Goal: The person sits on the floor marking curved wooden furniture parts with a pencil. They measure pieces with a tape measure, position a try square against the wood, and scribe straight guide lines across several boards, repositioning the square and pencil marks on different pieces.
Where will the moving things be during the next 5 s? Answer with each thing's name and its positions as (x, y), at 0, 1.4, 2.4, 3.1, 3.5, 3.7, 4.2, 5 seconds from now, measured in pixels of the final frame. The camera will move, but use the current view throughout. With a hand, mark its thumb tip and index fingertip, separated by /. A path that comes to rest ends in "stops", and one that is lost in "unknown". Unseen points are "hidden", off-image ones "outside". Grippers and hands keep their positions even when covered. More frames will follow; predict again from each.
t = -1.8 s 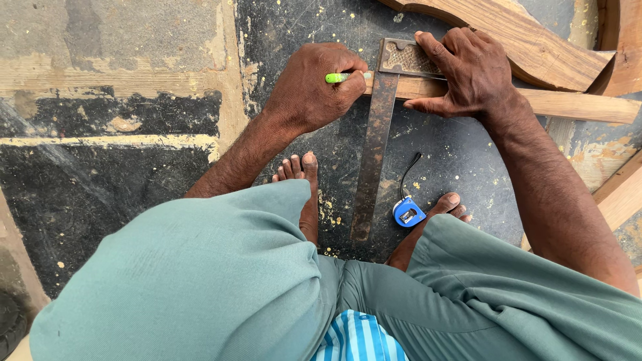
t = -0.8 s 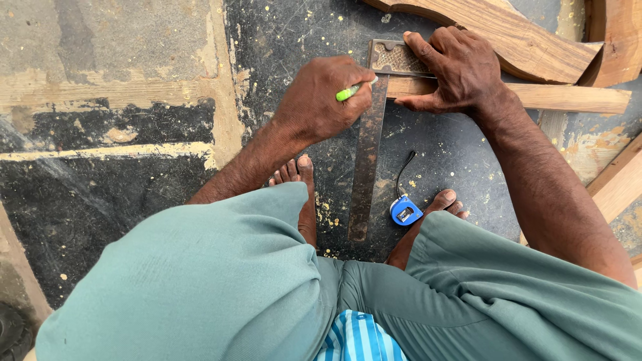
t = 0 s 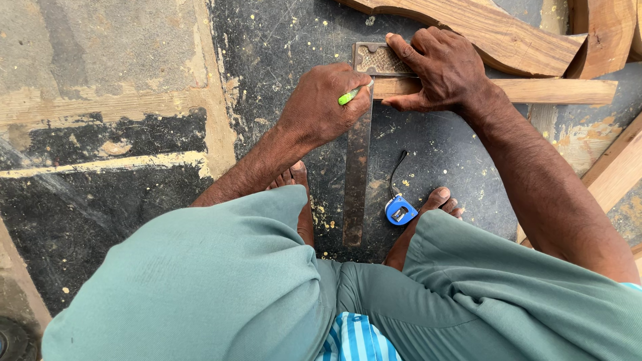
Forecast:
metal try square: (359, 135) (345, 162) (359, 63) (307, 46) (346, 54) (371, 55) (386, 37) (378, 39)
green pencil: (353, 94) (357, 119) (325, 85) (284, 72) (315, 75) (338, 60) (342, 117) (349, 118)
curved wooden furniture leg: (497, 90) (491, 90) (466, 91) (455, 106) (446, 96) stops
left hand: (368, 91)/(365, 82) (366, 117)/(355, 116) (355, 92)/(334, 109) (308, 57)/(308, 85) (339, 67)/(330, 101) (364, 56)/(361, 94) (363, 124)/(364, 127) (364, 121)/(365, 122)
right hand: (388, 109)/(392, 37) (377, 112)/(381, 40) (403, 30)/outside (430, 120)/(433, 98) (430, 104)/(479, 36) (431, 48)/(444, 10) (401, 148)/(394, 118) (392, 149)/(388, 112)

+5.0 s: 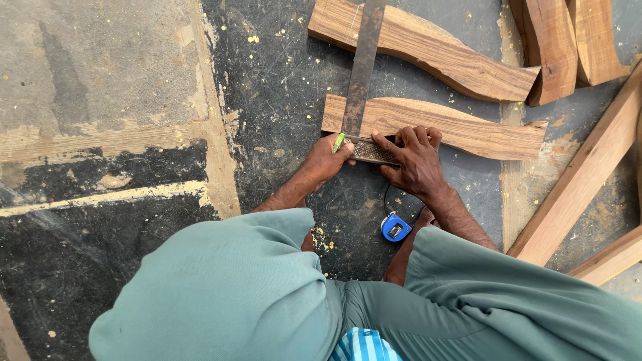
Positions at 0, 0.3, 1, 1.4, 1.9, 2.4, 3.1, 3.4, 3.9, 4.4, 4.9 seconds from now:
metal try square: (361, 72) (388, 78) (356, 75) (359, 79) (352, 86) (355, 86) (349, 89) (325, 91) (309, 93) (313, 93) (326, 91)
green pencil: (338, 143) (318, 154) (307, 134) (385, 140) (409, 129) (410, 141) (404, 138) (405, 140) (385, 131) (385, 132) (408, 134)
left hand: (352, 145)/(354, 147) (334, 131)/(340, 151) (308, 108)/(322, 141) (371, 159)/(349, 154) (345, 149)/(341, 132) (344, 144)/(340, 129) (338, 146)/(340, 132) (312, 148)/(308, 132) (288, 151)/(282, 135) (293, 150)/(288, 133) (305, 151)/(304, 135)
right hand: (381, 171)/(375, 136) (400, 171)/(395, 140) (369, 169)/(368, 135) (384, 158)/(385, 157) (406, 129)/(396, 135) (387, 138)/(382, 133) (381, 135)/(378, 132) (380, 136)/(377, 133) (360, 130)/(356, 127) (359, 130)/(358, 127) (373, 126)/(368, 123)

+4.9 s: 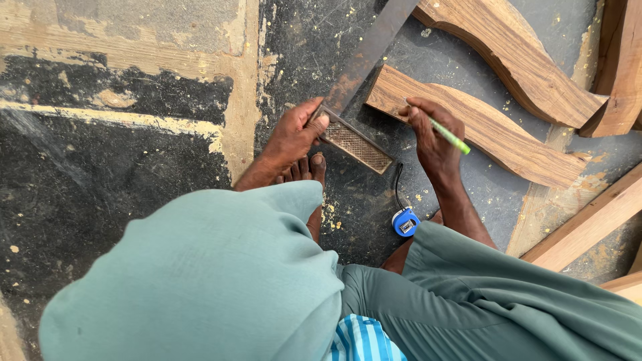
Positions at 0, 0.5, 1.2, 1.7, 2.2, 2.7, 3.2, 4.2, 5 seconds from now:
metal try square: (365, 59) (396, 53) (415, 59) (415, 61) (414, 62) (414, 63) (417, 59) (427, 54) (421, 52)
green pencil: (440, 129) (417, 155) (434, 155) (423, 151) (424, 153) (439, 124) (456, 92) (425, 154) (423, 152)
left hand: (326, 119)/(327, 101) (365, 118)/(370, 121) (385, 124)/(386, 129) (381, 126)/(383, 132) (381, 128)/(382, 134) (382, 128)/(385, 134) (383, 130)/(385, 136) (389, 127)/(390, 135) (386, 121)/(387, 129)
right hand: (407, 112)/(401, 107) (397, 159)/(409, 127) (405, 162)/(423, 127) (395, 159)/(410, 129) (395, 161)/(410, 130) (411, 126)/(412, 120) (428, 97)/(427, 92) (405, 164)/(413, 132) (402, 161)/(407, 132)

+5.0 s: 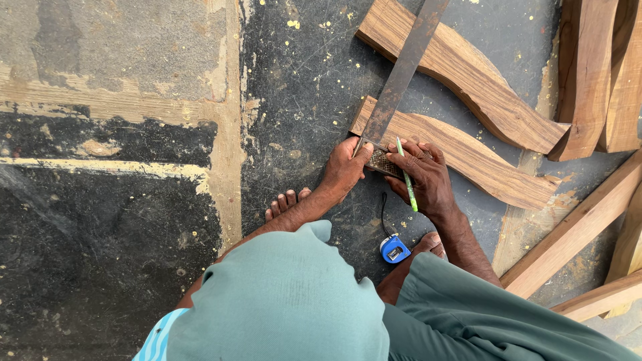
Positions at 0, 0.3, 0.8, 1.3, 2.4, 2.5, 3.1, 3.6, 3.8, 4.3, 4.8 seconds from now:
metal try square: (398, 82) (399, 81) (400, 79) (405, 67) (410, 96) (448, 129) (367, 222) (363, 206) (363, 206) (363, 206) (356, 207)
green pencil: (406, 174) (409, 175) (407, 174) (385, 102) (477, 128) (542, 170) (512, 191) (436, 155) (437, 156) (457, 171) (368, 208)
curved wooden furniture leg: (451, 146) (451, 146) (451, 146) (451, 146) (451, 146) (451, 146) (419, 146) (334, 105) (331, 104) (342, 103) (341, 101)
left hand: (370, 145)/(372, 151) (372, 145)/(373, 154) (370, 144)/(372, 153) (370, 146)/(373, 153) (373, 162)/(371, 166) (376, 181)/(368, 187) (331, 198)/(329, 192) (278, 142)/(286, 95) (260, 117)/(276, 62) (274, 87)/(279, 73) (312, 223)/(302, 187)
right hand: (388, 183)/(390, 156) (389, 184)/(391, 156) (387, 183)/(390, 155) (370, 120)/(371, 122) (464, 113)/(461, 109) (534, 151)/(531, 152) (484, 203)/(515, 174) (416, 171)/(434, 140) (418, 166)/(432, 140) (426, 161)/(450, 153) (360, 215)/(365, 197)

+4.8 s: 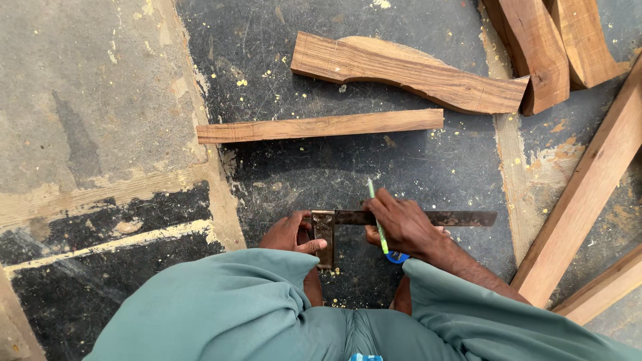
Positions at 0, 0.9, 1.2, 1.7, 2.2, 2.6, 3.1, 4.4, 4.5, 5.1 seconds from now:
metal try square: (361, 218) (371, 159) (373, 158) (373, 158) (373, 159) (376, 156) (375, 156) (378, 156) (379, 155) (373, 158)
green pencil: (377, 216) (397, 178) (430, 180) (426, 177) (424, 149) (418, 131) (404, 130) (407, 129) (411, 134) (437, 150)
left hand: (326, 244)/(310, 214) (335, 143)/(353, 98) (339, 141)/(353, 97) (340, 137)/(353, 96) (340, 138)/(353, 97) (342, 137)/(353, 95) (342, 137)/(353, 95) (344, 137)/(356, 95) (344, 137)/(356, 95) (341, 142)/(349, 97)
right hand: (371, 225)/(371, 206) (376, 173)/(388, 158) (421, 161)/(410, 152) (416, 163)/(416, 153) (409, 142)/(414, 133) (405, 130)/(409, 121) (392, 132)/(394, 121) (394, 133)/(396, 122) (398, 137)/(399, 128) (416, 152)/(417, 164)

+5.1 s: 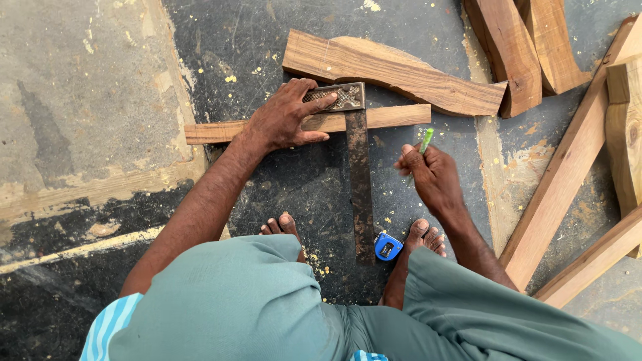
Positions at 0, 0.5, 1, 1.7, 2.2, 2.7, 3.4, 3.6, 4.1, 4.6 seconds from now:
metal try square: (359, 158) (367, 162) (369, 160) (366, 162) (369, 162) (370, 161) (328, 156) (300, 167) (299, 233) (287, 229)
green pencil: (420, 150) (394, 164) (397, 163) (392, 168) (429, 138) (417, 143) (396, 123) (394, 143) (438, 144) (411, 153)
curved wooden furniture leg: (312, 123) (316, 125) (317, 125) (309, 129) (311, 127) (312, 127) (298, 128) (304, 131) (301, 137) (301, 137)
left hand: (327, 143)/(336, 97) (332, 143)/(344, 98) (332, 142)/(346, 99) (321, 145)/(337, 102) (325, 144)/(343, 101) (328, 142)/(345, 99) (289, 127)/(283, 86) (252, 144)/(238, 108) (251, 228)/(231, 202) (241, 223)/(219, 200)
right hand: (401, 153)/(401, 164) (372, 169)/(375, 149) (376, 167)/(377, 146) (374, 170)/(368, 160) (426, 138)/(419, 133) (401, 145)/(401, 134) (398, 139)/(400, 104) (398, 135)/(399, 117) (444, 128)/(419, 148) (384, 154)/(381, 149)

